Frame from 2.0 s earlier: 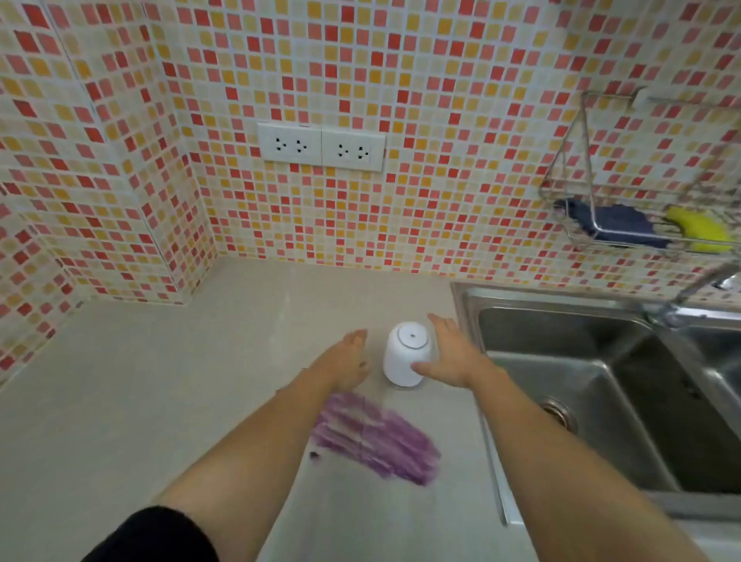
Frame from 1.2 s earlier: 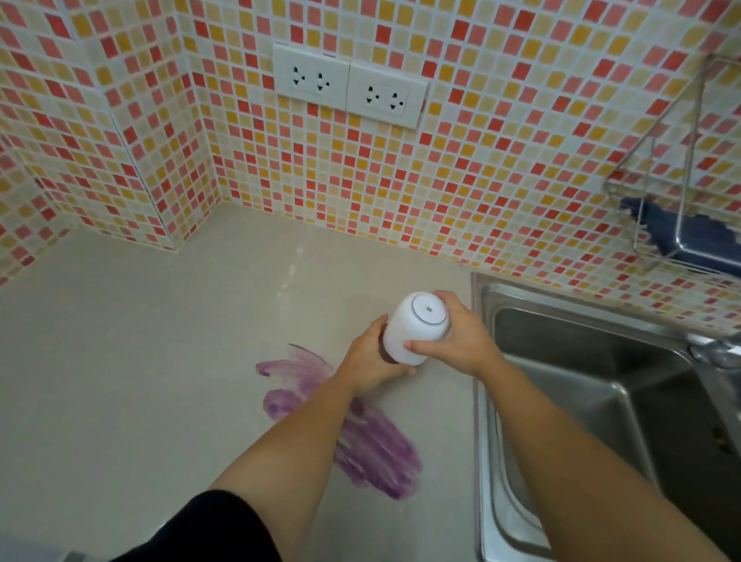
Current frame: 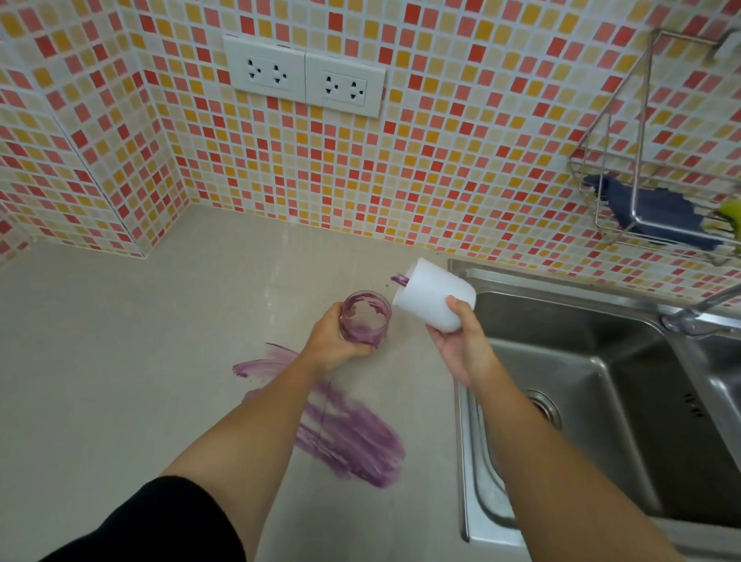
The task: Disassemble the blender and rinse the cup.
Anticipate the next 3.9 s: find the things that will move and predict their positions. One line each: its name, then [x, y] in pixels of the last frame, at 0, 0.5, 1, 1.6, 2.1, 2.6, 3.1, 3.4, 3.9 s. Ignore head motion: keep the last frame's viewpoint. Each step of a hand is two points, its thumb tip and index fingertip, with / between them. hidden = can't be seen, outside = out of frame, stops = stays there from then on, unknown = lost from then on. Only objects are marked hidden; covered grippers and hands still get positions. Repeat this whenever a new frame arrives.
white blender motor base: [435, 294] [421, 334] [417, 351] [408, 356] stops
clear blender cup: [365, 319] [343, 308] [336, 296] [542, 261] [640, 358] [634, 359] [654, 345] [664, 338] [684, 342]
small blender blade: [399, 279] [417, 302] [419, 345] stops
chrome faucet lever: [706, 328] [706, 328] [706, 328] [706, 328] [706, 328] [706, 328] [723, 335] [714, 330] [732, 337]
left hand: [375, 354]/[360, 312] [357, 341]/[338, 302] [350, 328]/[333, 286] [548, 309]/[539, 235] [634, 382]/[635, 330] [600, 364]/[634, 338] [666, 376]/[643, 325] [677, 372]/[658, 324] [700, 370]/[683, 334]
right hand: [441, 301]/[440, 292] [410, 359]/[430, 333] [389, 381]/[427, 341] [520, 378]/[552, 337] [699, 418]/[718, 395] [716, 438]/[726, 408] [700, 363]/[717, 322] [683, 367]/[682, 324] [707, 395]/[701, 372]

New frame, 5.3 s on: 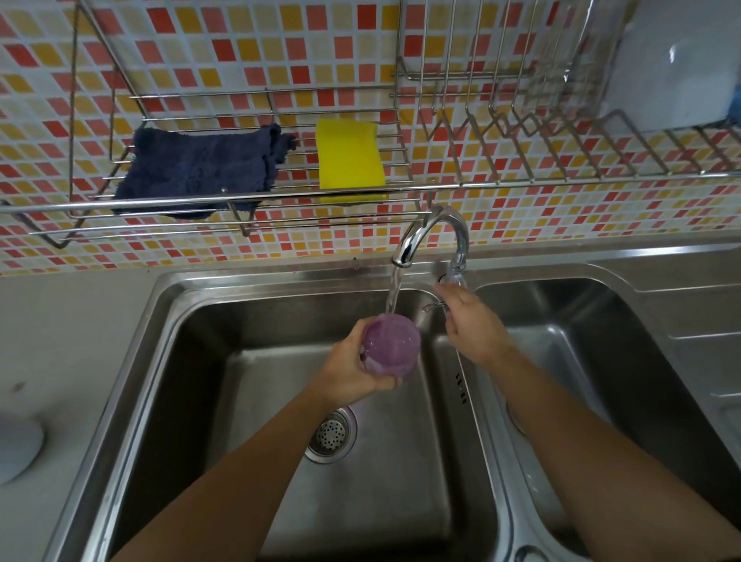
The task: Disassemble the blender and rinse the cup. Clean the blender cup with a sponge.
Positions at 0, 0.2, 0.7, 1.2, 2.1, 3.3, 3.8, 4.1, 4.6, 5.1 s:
clear blender cup: [390, 345] [388, 343] [384, 347] [363, 356] [318, 344] [268, 333] [290, 359] [296, 366] [325, 363] [328, 375]
yellow sponge with green scouring side: [350, 159] [350, 159] [350, 159] [350, 159] [350, 159] [288, 359] [310, 387] [326, 432] [342, 425] [343, 406]
chrome faucet lever: [440, 294] [440, 295] [458, 284] [461, 290] [463, 300] stops
left hand: [401, 385]/[388, 322] [398, 382]/[387, 321] [394, 387]/[384, 325] [372, 394]/[360, 333] [292, 376]/[324, 316] [290, 386]/[273, 284] [289, 434]/[284, 304] [291, 408]/[268, 316] [324, 413]/[286, 324] [327, 418]/[311, 327]
right hand: [454, 317]/[435, 285] [447, 319]/[425, 300] [465, 278]/[459, 275] [453, 381]/[464, 347] [469, 318]/[469, 298] [314, 395]/[293, 335] [345, 382]/[346, 390] [401, 434]/[319, 412] [355, 449]/[336, 414] [399, 416]/[360, 425]

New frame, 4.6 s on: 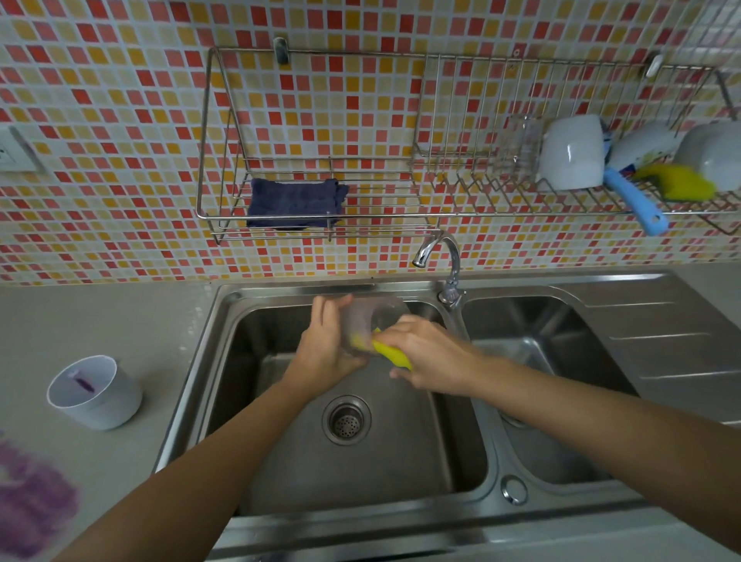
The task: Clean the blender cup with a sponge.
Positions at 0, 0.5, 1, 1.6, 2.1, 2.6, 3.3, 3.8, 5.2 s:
clear blender cup: [370, 323] [373, 329] [384, 316] [372, 331] [385, 336] [392, 328] [389, 328] [356, 348] [379, 320]
yellow sponge with green scouring side: [388, 350] [387, 340] [391, 336] [389, 356] [398, 348] [398, 347] [401, 335] [436, 318] [370, 197]
left hand: [369, 356]/[346, 298] [371, 360]/[364, 298] [382, 354]/[366, 296] [379, 358]/[361, 304] [395, 376]/[383, 302] [402, 366]/[383, 304] [371, 362]/[368, 309] [382, 387]/[354, 334] [405, 340]/[375, 314]
right hand: [393, 371]/[381, 349] [420, 352]/[396, 355] [419, 348]/[398, 343] [427, 363]/[391, 360] [432, 351]/[417, 359] [426, 351]/[407, 354] [409, 359]/[392, 332] [422, 318]/[427, 295] [485, 301]/[496, 286]

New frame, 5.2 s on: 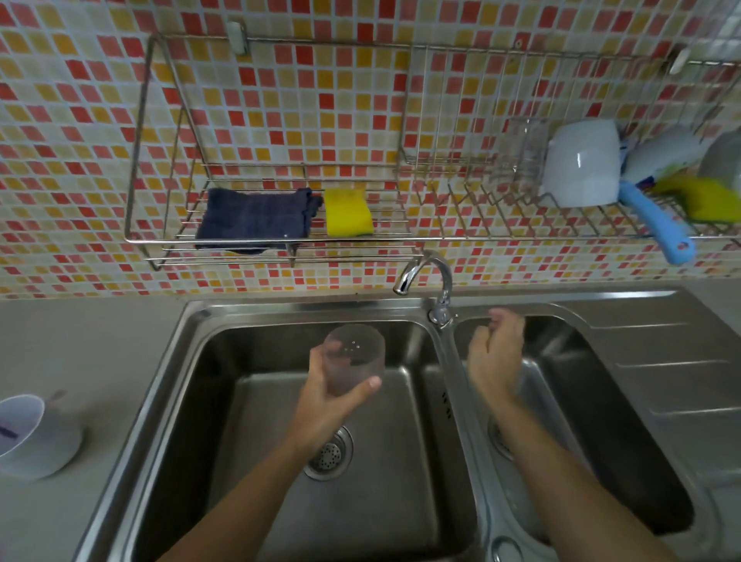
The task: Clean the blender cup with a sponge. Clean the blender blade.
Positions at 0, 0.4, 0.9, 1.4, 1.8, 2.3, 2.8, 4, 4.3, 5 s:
clear blender cup: [353, 359] [392, 343] [418, 331] [408, 347] [408, 349] [406, 349] [402, 366] [226, 407] outside outside
chrome faucet lever: [443, 317] [440, 318] [439, 317] [437, 319] [437, 319] [429, 324] [444, 317] stops
left hand: [382, 387]/[349, 350] [405, 372]/[367, 331] [421, 365]/[395, 326] [410, 379]/[385, 337] [409, 382]/[387, 337] [407, 384]/[385, 336] [403, 403]/[381, 357] [276, 408]/[245, 357] [73, 352]/[32, 299] outside
right hand: [479, 332]/[493, 313] [425, 361]/[422, 316] [432, 357]/[423, 320] [434, 351]/[422, 321] [433, 352]/[422, 321] [423, 341]/[421, 323] [443, 357]/[457, 339] [323, 416]/[338, 382] [127, 430]/[182, 385] [97, 448]/[138, 404]

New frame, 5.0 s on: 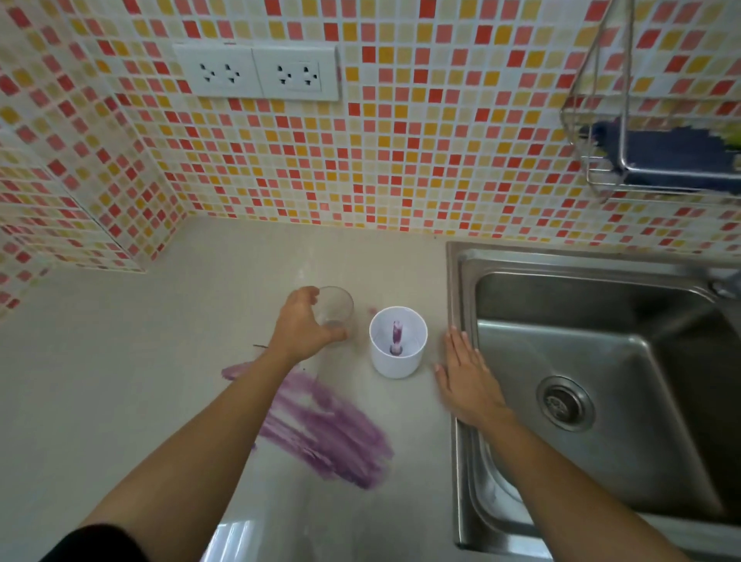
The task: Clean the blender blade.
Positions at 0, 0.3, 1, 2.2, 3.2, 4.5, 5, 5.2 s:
small blender blade: [396, 337] [396, 337] [397, 339] [707, 336] [725, 319] outside outside outside
yellow sponge with green scouring side: [733, 141] [733, 141] [733, 141] [733, 141] [733, 141] outside outside outside
left hand: [349, 332]/[315, 292] [346, 299]/[315, 253] [394, 329]/[387, 327] [705, 313]/[696, 312] [727, 296]/[715, 304] outside outside outside
right hand: [439, 363]/[449, 330] [438, 360]/[448, 317] [391, 361]/[407, 303] [735, 384]/outside outside outside outside outside

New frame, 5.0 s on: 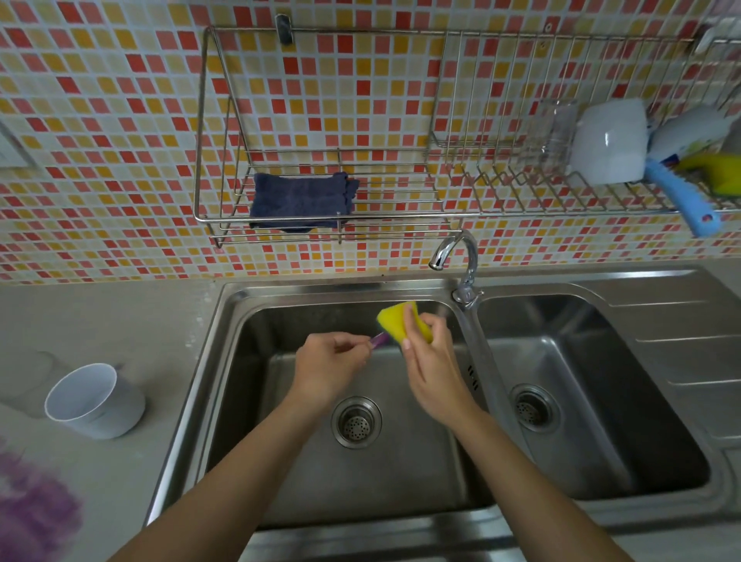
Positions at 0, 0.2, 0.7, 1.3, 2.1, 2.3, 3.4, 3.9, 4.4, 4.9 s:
small blender blade: [379, 340] [389, 339] [385, 347] [402, 345] [412, 339] [411, 332] [432, 304] [431, 304] [426, 313] [417, 318]
yellow sponge with green scouring side: [402, 322] [418, 323] [408, 336] [435, 326] [471, 308] [449, 311] [452, 297] [443, 315] [444, 314] [430, 310]
left hand: [369, 343]/[373, 344] [376, 353]/[379, 341] [377, 345]/[385, 357] [385, 350]/[393, 356] [395, 344]/[401, 357] [397, 337]/[398, 351] [424, 308]/[426, 314] [427, 298]/[427, 295] [419, 307]/[424, 310] [414, 315]/[425, 316]
right hand: [401, 340]/[405, 299] [411, 341]/[418, 301] [414, 352]/[423, 312] [426, 346]/[437, 307] [474, 318]/[481, 302] [451, 321]/[452, 300] [444, 307]/[448, 283] [444, 319]/[452, 294] [440, 320]/[452, 294] [433, 319]/[444, 289]

